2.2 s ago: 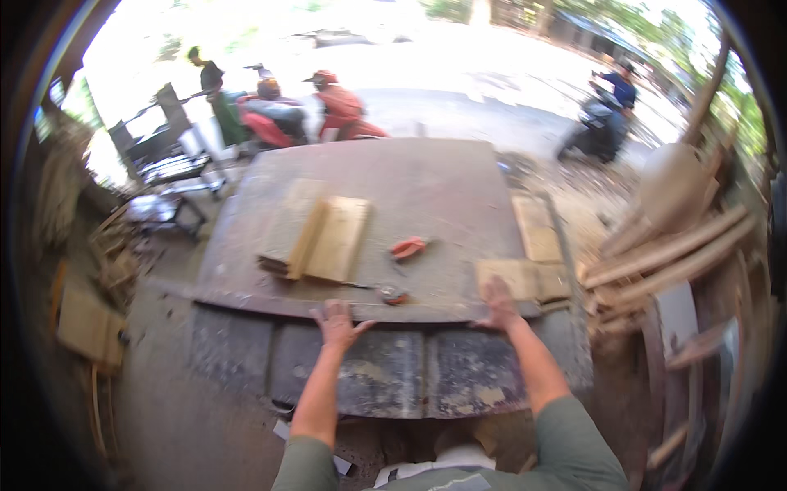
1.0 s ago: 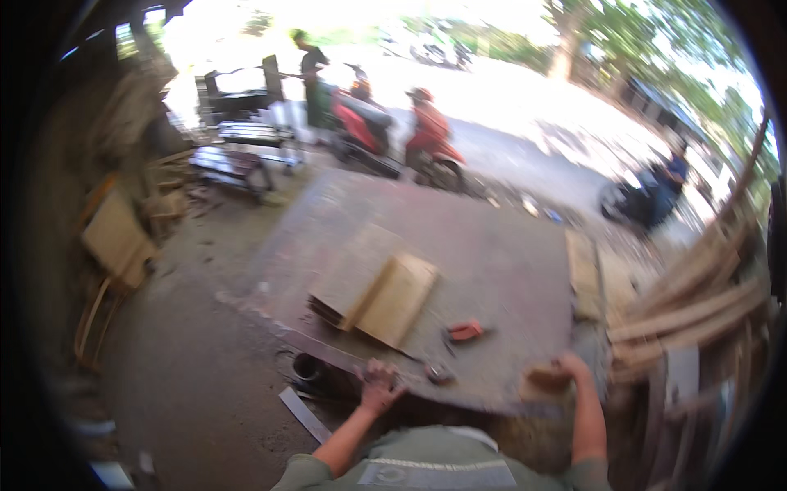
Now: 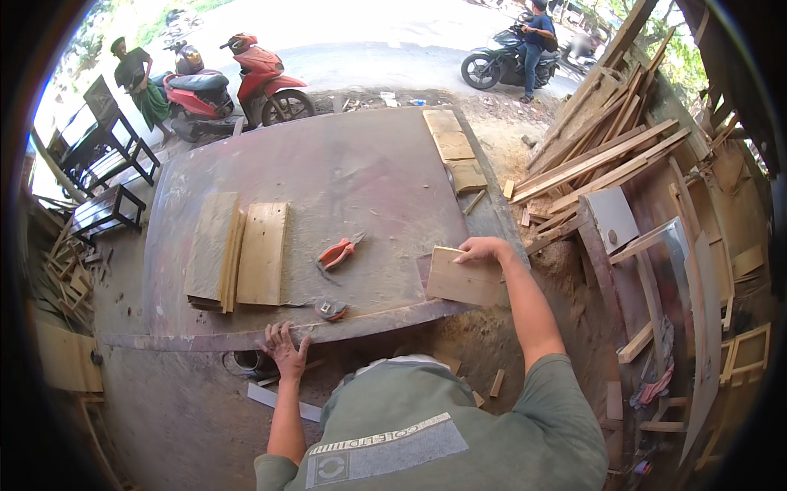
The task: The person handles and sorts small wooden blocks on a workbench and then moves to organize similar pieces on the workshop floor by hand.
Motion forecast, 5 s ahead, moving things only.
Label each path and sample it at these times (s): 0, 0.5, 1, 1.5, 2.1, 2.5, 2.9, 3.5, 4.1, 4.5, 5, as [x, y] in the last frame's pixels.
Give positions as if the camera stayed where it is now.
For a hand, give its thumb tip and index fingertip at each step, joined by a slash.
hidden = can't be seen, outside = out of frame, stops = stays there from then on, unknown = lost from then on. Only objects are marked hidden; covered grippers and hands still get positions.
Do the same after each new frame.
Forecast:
short wooden board pieces: [464, 277] [476, 288] [461, 309] [460, 318] [446, 332] [490, 420] hidden hidden hidden hidden hidden
wooden board: [263, 253] [263, 253] [263, 253] [260, 249] [256, 245] [256, 239] [301, 255] [396, 273] [452, 247] [487, 236] [498, 218]
left hand: [310, 339]/[287, 325] [310, 337]/[288, 324] [346, 330]/[328, 309] [278, 293]/[238, 281] [266, 287]/[233, 263] [256, 274]/[241, 262] [251, 294]/[278, 287] [329, 313]/[351, 307] [336, 280]/[377, 288] [324, 311]/[338, 308] [334, 324]/[330, 316]
right hand: [457, 265]/[460, 261] [481, 293]/[475, 271] [478, 305]/[474, 299] [491, 321]/[476, 317] [451, 331]/[447, 329] [497, 416]/[495, 418] [491, 385]/[506, 384] [440, 263]/[426, 257] [482, 239]/[469, 235] [518, 235]/[506, 229] [510, 225]/[513, 214]

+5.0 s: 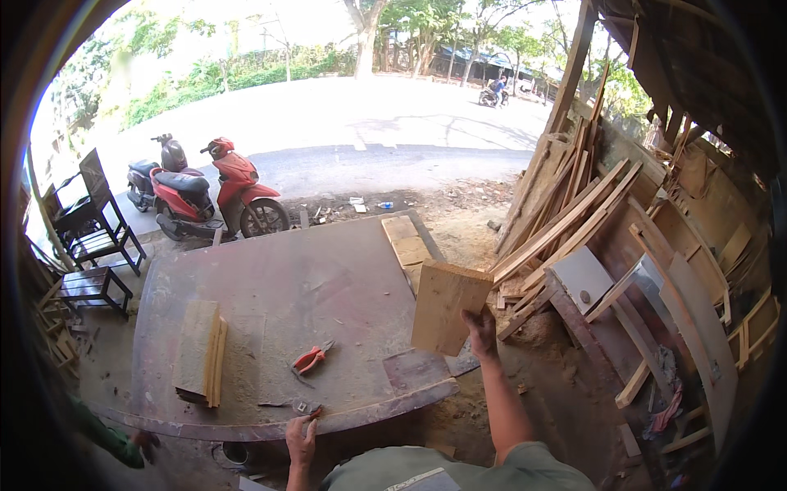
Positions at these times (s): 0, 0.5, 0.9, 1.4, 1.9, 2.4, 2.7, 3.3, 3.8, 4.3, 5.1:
wooden board: [450, 308] [448, 347] [438, 357] [436, 359] [429, 361] [416, 357] [411, 355] [411, 351] [410, 351] [407, 353] [459, 449]
wooden board: [197, 347] [197, 347] [197, 347] [197, 347] [197, 347] [197, 347] [197, 347] [197, 347] [197, 347] [197, 347] [205, 436]
sliding saw table top with wooden fence: [283, 325] [283, 325] [283, 325] [283, 325] [283, 325] [283, 325] [288, 335] [278, 325] [268, 326] [255, 333] [280, 426]
left hand: [314, 425]/[309, 419] [322, 433]/[297, 418] [365, 393]/[349, 370] [403, 375]/[395, 349] [397, 388]/[387, 354] [299, 444]/[267, 422] [300, 443]/[270, 422] [302, 429]/[271, 413] [301, 423]/[271, 408] [299, 409]/[271, 399] [248, 483]/[202, 476]
right hand: [463, 312]/[465, 300] [471, 340]/[469, 337] [472, 363]/[487, 361] [473, 358]/[488, 346] [461, 364]/[482, 344] [395, 421]/[400, 374] [397, 419]/[401, 374] [396, 402]/[397, 358] [395, 395]/[394, 352] [395, 387]/[394, 345] [459, 428]/[455, 408]

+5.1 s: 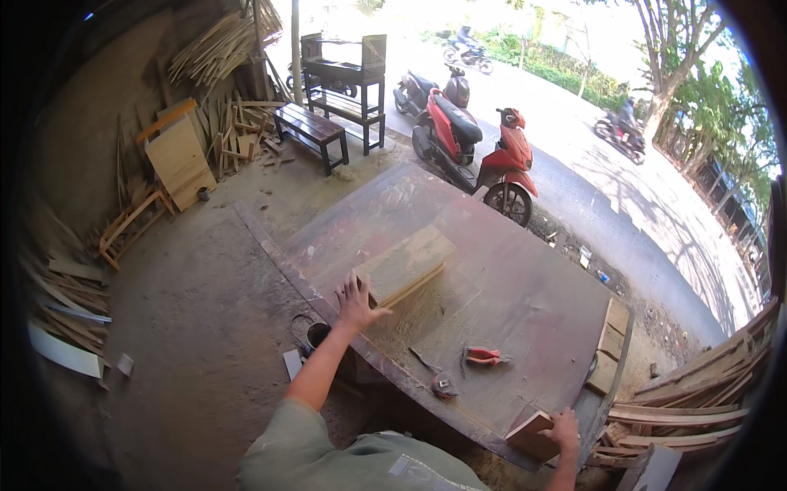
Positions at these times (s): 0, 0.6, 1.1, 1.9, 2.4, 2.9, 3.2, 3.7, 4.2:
wooden board: [403, 263] [399, 250] [419, 269] [568, 425] [556, 439] [548, 433] [550, 428] [547, 426] [545, 420]
sliding saw table top with wooden fence: [455, 301] [455, 301] [455, 301] [455, 301] [455, 301] [455, 301] [469, 312] [468, 309] [466, 302]
left hand: [391, 312]/[366, 275] [367, 266]/[375, 269] [371, 295]/[409, 312] [411, 383]/[395, 350] unknown
right hand: [538, 432]/[552, 417] outside [500, 426]/[518, 406] [566, 424]/[564, 417] [544, 427]/[560, 419] [525, 425]/[547, 410] [486, 451]/[523, 425] [481, 447]/[521, 423] [489, 432]/[525, 410]

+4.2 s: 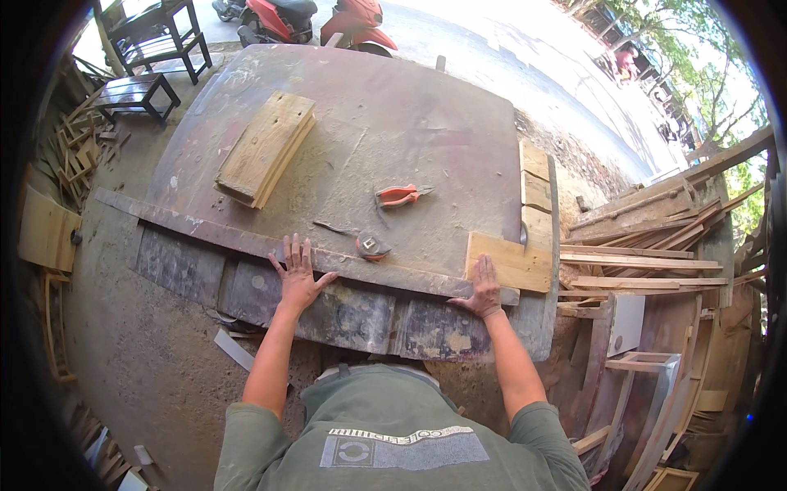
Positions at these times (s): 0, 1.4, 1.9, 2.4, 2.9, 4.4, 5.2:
wooden board: [508, 263] [488, 347] [512, 400] hidden hidden hidden hidden
wooden board: [264, 145] [264, 145] [228, 232] [207, 241] [357, 311] [502, 362] [501, 367]
sliding saw table top with wooden fence: [354, 157] [314, 227] [317, 237] [317, 237] [317, 237] [317, 237] [339, 247]
right hand: [449, 301]/[477, 260] [463, 350]/[483, 322] [520, 407]/[528, 398] [468, 464]/[474, 459] [409, 400]/[420, 370] [476, 360]/[488, 336] [452, 382]/[475, 350]

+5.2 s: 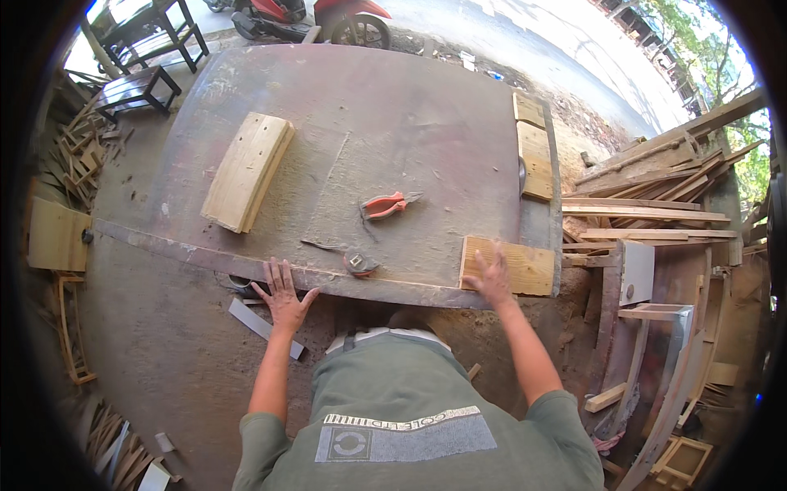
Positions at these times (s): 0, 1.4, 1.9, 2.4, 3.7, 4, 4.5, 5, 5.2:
wooden board: [507, 266] [506, 246] [493, 240] [486, 264] hidden hidden hidden hidden hidden
wooden board: [246, 169] [246, 169] [246, 169] [246, 169] [235, 249] [284, 260] [375, 279] [464, 285] [499, 308]
sliding saw table top with wooden fence: [350, 166] [337, 145] [332, 140] [315, 161] [325, 209] stops
left hand: [317, 291]/[283, 261] [324, 278]/[285, 251] [325, 269]/[288, 243] [326, 293]/[289, 268] [199, 336]/[232, 304] [239, 377]/[294, 337] [336, 389]/[352, 361] [410, 362]/[410, 347] [463, 338]/[463, 321]
right hand: [461, 282]/[480, 249] [445, 288]/[475, 243] [444, 279]/[474, 235] [449, 281]/[471, 251] [471, 431]/[480, 431] [452, 379]/[463, 364] [420, 358]/[416, 339] [511, 361]/[525, 344] [539, 347]/[556, 336]

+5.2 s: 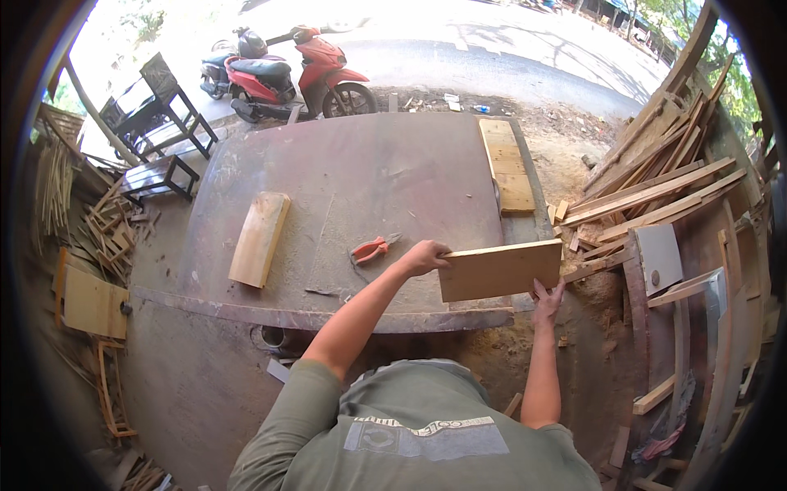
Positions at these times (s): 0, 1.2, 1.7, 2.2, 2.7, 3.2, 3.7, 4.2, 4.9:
wooden board: [500, 270] [497, 286] [503, 282] [501, 230] [494, 212] [481, 195] [500, 270] [505, 302] hidden
wooden board: [259, 238] [259, 238] [259, 238] [259, 238] [259, 238] [259, 238] [259, 238] [259, 238] [362, 230]
sliding saw table top with wooden fence: [347, 209] [347, 209] [347, 218] [347, 183] [346, 168] [346, 157] [330, 221] stops
left hand: [448, 268]/[448, 257] [387, 312]/[366, 279] [331, 332]/[303, 303] [335, 274]/[310, 247] [335, 251]/[311, 226] [337, 231]/[314, 216] [335, 306]/[315, 294] [275, 285]/[243, 257] [334, 295]/[334, 264]
right hand: [537, 279]/[555, 270] [439, 338]/[463, 290] [437, 331]/[457, 287] [438, 273]/[455, 231] [434, 251]/[451, 209] [433, 230]/[447, 189] [460, 277]/[471, 251] [508, 316]/[511, 308] [514, 313]/[519, 318]

